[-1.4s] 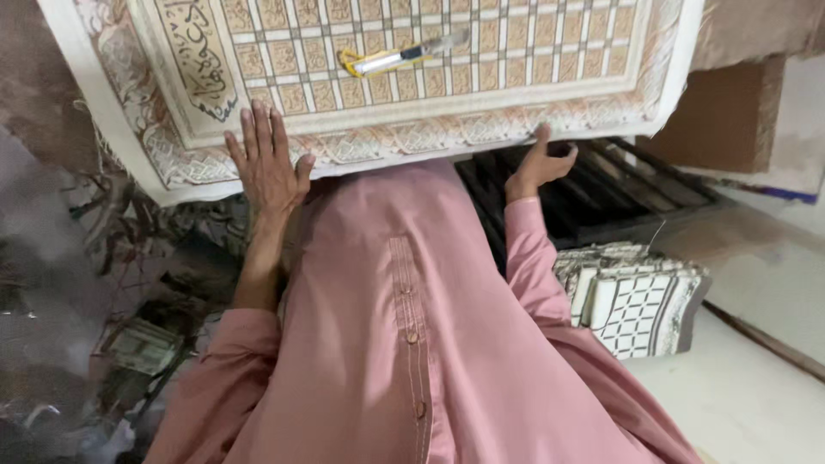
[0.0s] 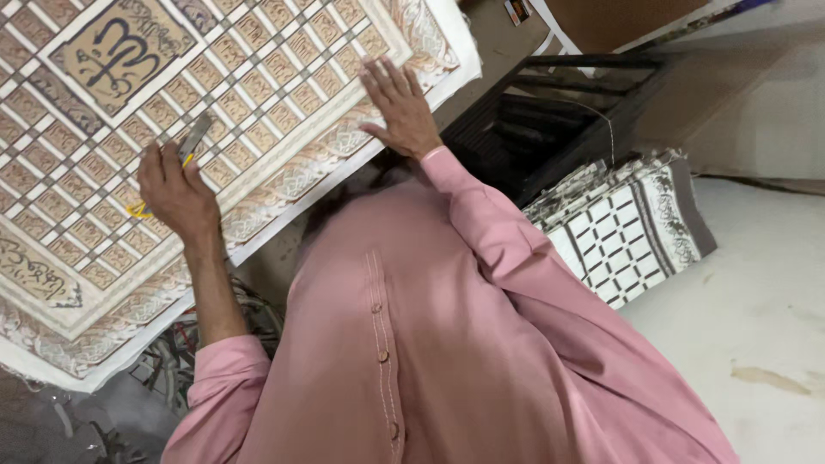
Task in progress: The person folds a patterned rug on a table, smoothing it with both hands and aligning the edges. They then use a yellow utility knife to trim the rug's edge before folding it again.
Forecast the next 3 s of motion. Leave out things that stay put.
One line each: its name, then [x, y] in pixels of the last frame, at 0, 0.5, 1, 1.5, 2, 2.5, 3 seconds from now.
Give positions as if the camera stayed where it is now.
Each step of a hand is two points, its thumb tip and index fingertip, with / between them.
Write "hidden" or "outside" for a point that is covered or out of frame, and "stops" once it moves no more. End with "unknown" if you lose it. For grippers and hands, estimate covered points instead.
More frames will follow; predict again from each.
patterned rug with calligraphy: [193, 129] [213, 108] [215, 107] [229, 76] [231, 84] [236, 95] [236, 97]
yellow utility knife: [177, 160] [337, 85] [422, 55] [421, 53] [413, 63] [415, 65] [408, 68]
left hand: [191, 163]/[171, 147] [341, 111]/[335, 100] [408, 71]/[430, 44] [424, 65]/[432, 40] [431, 64]/[428, 46] [430, 60]/[421, 55] [430, 66]/[417, 74]
right hand: [358, 126]/[363, 71] [437, 70]/[436, 44] [440, 64]/[425, 42] [437, 69]/[420, 47] [431, 62]/[418, 49] stops

